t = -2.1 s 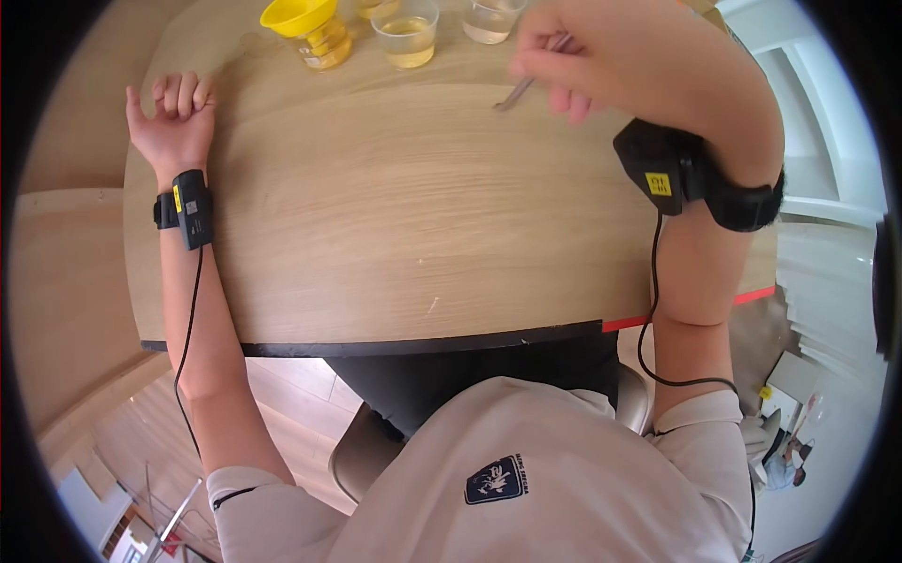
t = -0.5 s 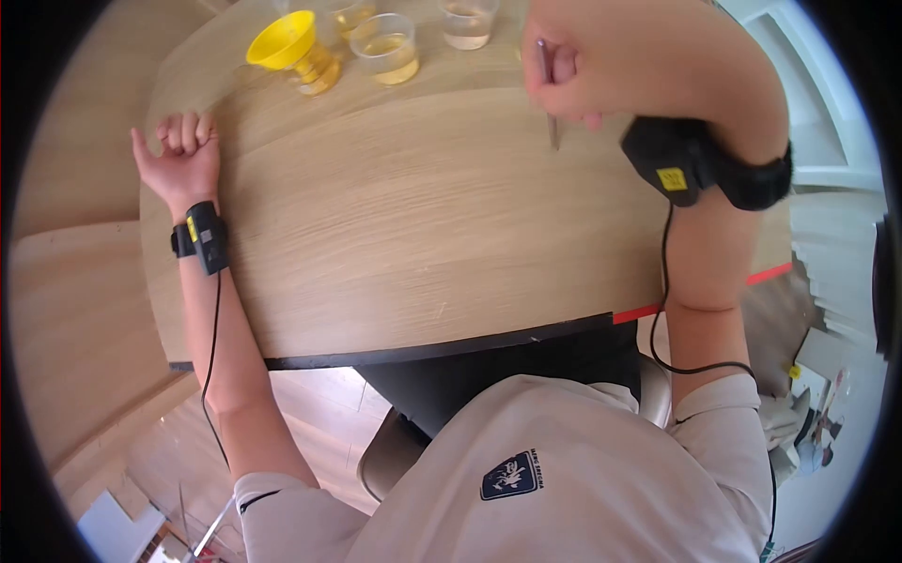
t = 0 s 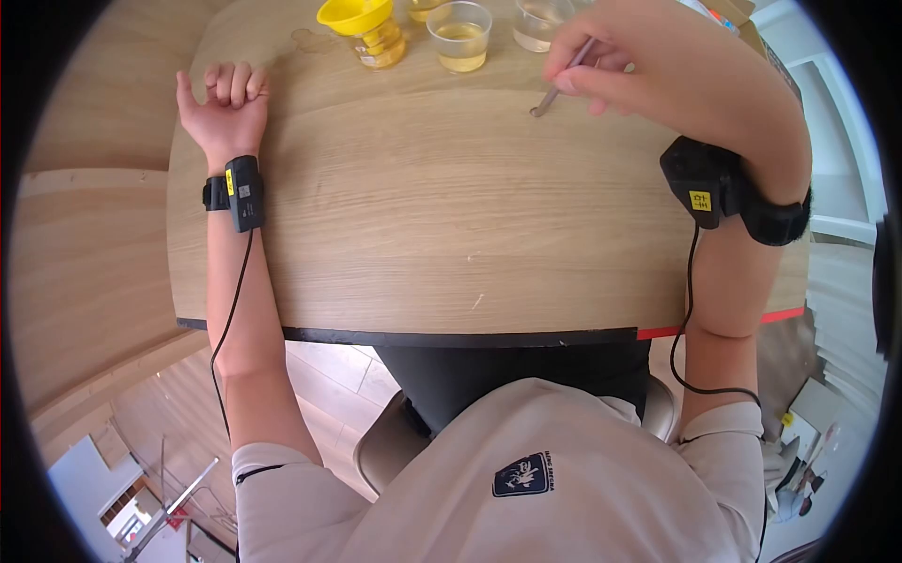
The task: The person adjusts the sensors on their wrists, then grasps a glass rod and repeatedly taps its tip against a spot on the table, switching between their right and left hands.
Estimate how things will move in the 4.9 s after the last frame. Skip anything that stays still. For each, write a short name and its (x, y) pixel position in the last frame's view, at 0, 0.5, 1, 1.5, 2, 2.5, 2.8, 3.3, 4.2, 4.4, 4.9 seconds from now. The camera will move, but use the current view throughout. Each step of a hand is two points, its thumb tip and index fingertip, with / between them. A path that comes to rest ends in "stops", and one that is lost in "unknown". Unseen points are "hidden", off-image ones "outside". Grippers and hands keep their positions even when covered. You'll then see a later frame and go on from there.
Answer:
thin metal rod with small spoon tip: (564, 77) (577, 70) (567, 77) (668, 107) (583, 180) (680, 240) (698, 236) (664, 167) (663, 155) (544, 127) (569, 93)
right hand: (584, 90)/(582, 95) (579, 60)/(595, 68) (589, 93)/(603, 101) (677, 103)/(688, 115) (590, 190)/(584, 173) (683, 256)/(678, 228) (715, 256)/(706, 237) (688, 182)/(673, 160) (683, 173)/(659, 141) (554, 139)/(542, 120) (534, 100)/(543, 89)

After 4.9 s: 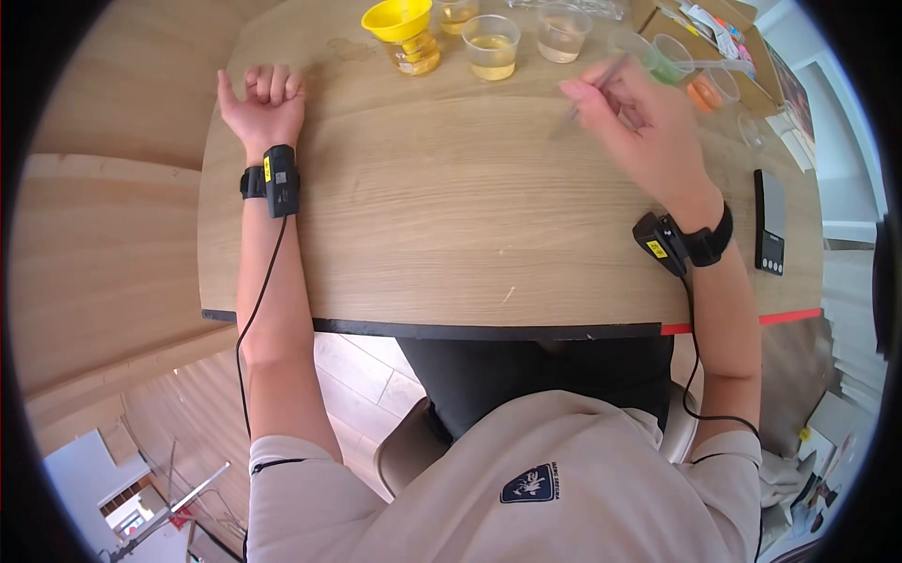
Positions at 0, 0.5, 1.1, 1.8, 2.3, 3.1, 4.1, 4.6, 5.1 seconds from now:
thin metal rod with small spoon tip: (591, 94) (553, 102) (603, 84) (559, 92) (616, 97) (598, 96) (558, 116) (636, 94) (564, 103)
right hand: (560, 101)/(568, 92) (559, 118)/(548, 102) (596, 66)/(599, 80) (574, 100)/(550, 92) (613, 93)/(617, 99) (610, 102)/(605, 93) (570, 129)/(552, 114) (637, 103)/(633, 93) (569, 114)/(555, 99)

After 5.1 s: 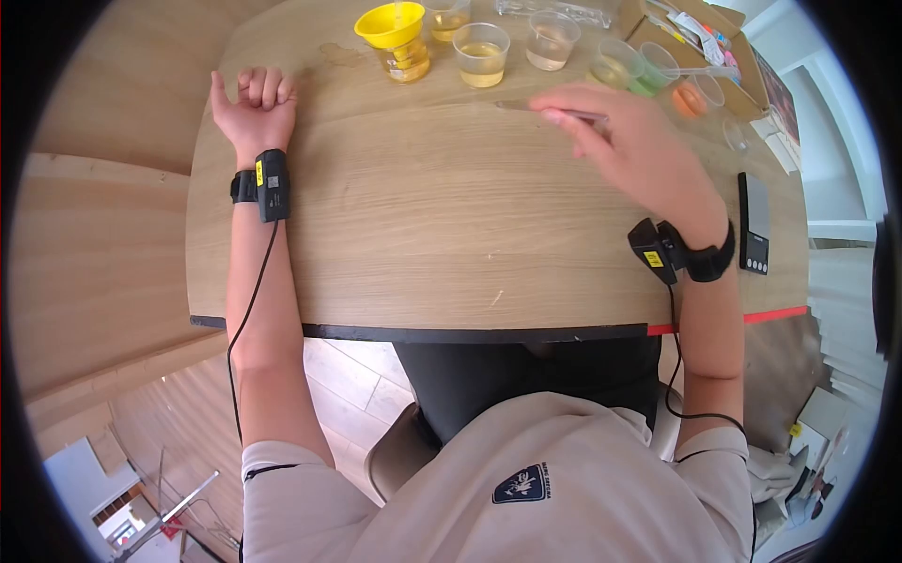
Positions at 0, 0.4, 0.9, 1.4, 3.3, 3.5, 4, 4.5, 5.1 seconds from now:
thin metal rod with small spoon tip: (552, 111) (620, 88) (496, 117) (490, 118) (542, 77) (566, 66) (687, 81) (754, 173) (743, 152)
right hand: (558, 122)/(544, 107) (618, 93)/(607, 80) (525, 143)/(492, 125) (525, 145)/(495, 127) (541, 86)/(540, 56) (562, 67)/(562, 46) (676, 54)/(678, 56) (756, 162)/(751, 166) (748, 152)/(736, 139)

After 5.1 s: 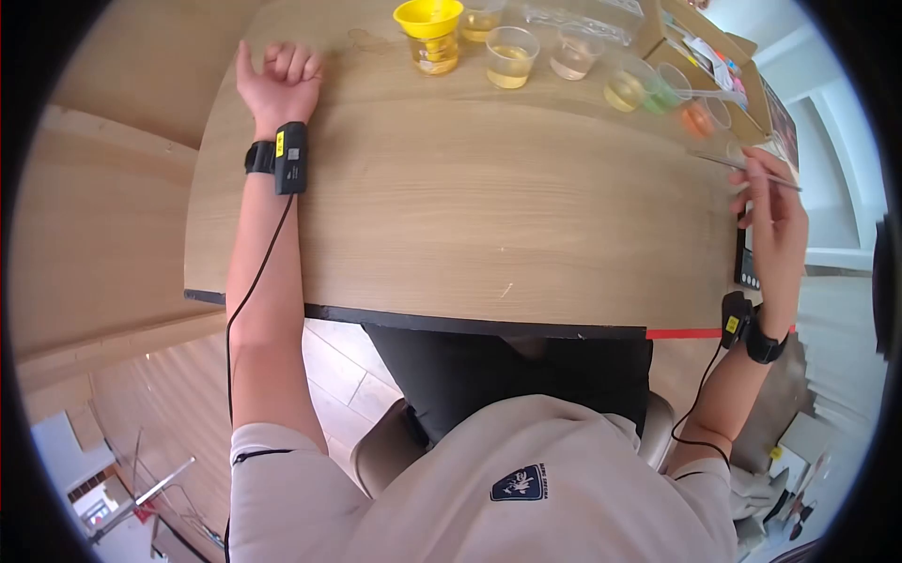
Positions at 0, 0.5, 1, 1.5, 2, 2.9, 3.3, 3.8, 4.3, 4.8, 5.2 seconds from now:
thin metal rod with small spoon tip: (746, 169) (631, 107) (748, 182) (702, 176) (504, 98) (520, 101) (514, 79) (520, 82) (500, 91) (581, 36) (545, 66)
right hand: (750, 169)/(739, 157) (635, 103)/(639, 99) (759, 192)/(755, 194) (701, 183)/(694, 160) (511, 102)/(507, 98) (524, 103)/(508, 100) (518, 85)/(501, 76) (523, 85)/(513, 79) (512, 94)/(504, 89) (577, 49)/(571, 43) (546, 73)/(546, 67)

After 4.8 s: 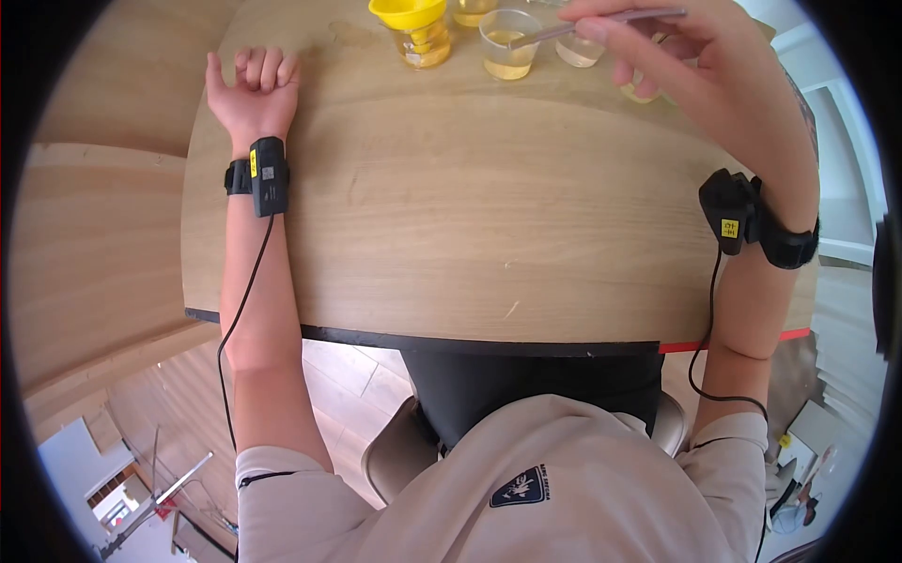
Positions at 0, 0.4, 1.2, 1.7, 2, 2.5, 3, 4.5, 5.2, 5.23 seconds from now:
thin metal rod with small spoon tip: (595, 24) (550, 59) (531, 78) (537, 93) (623, 58) (580, 54) (553, 55) (499, 59) (498, 50) (495, 48)
right hand: (590, 42)/(581, 32) (552, 69)/(551, 60) (549, 80)/(549, 77) (554, 91)/(546, 87) (630, 69)/(609, 50) (587, 57)/(586, 41) (566, 46)/(555, 8) (501, 65)/(500, 58) (490, 60)/(497, 54) (488, 59)/(493, 53)

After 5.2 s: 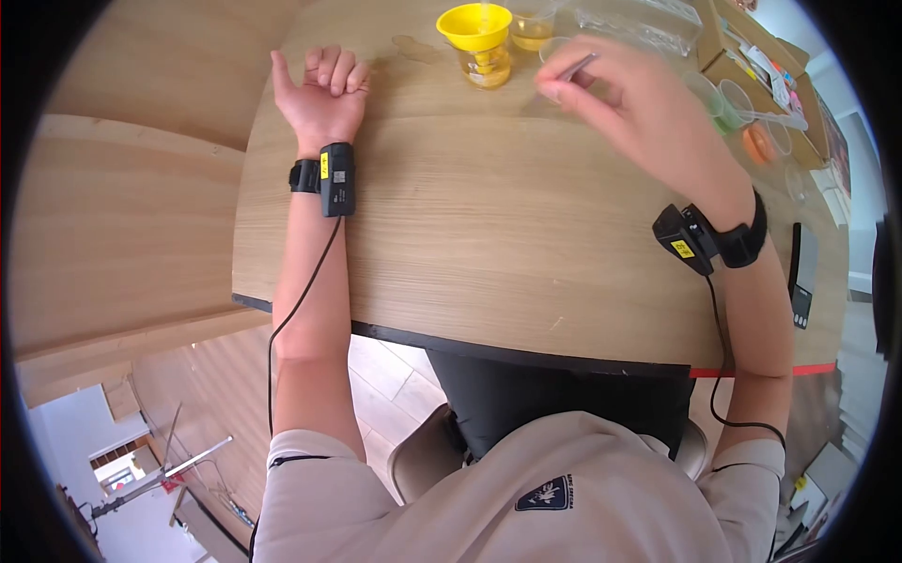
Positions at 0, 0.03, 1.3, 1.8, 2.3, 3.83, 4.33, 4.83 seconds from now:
thin metal rod with small spoon tip: (560, 79) (557, 78) (578, 82) (585, 89) (593, 86) (602, 68) (604, 79) (587, 80)
right hand: (553, 89)/(558, 83) (551, 88)/(555, 82) (571, 92)/(568, 84) (579, 94)/(578, 86) (590, 91)/(595, 98) (597, 70)/(613, 82) (602, 81)/(622, 95) (581, 73)/(581, 77)

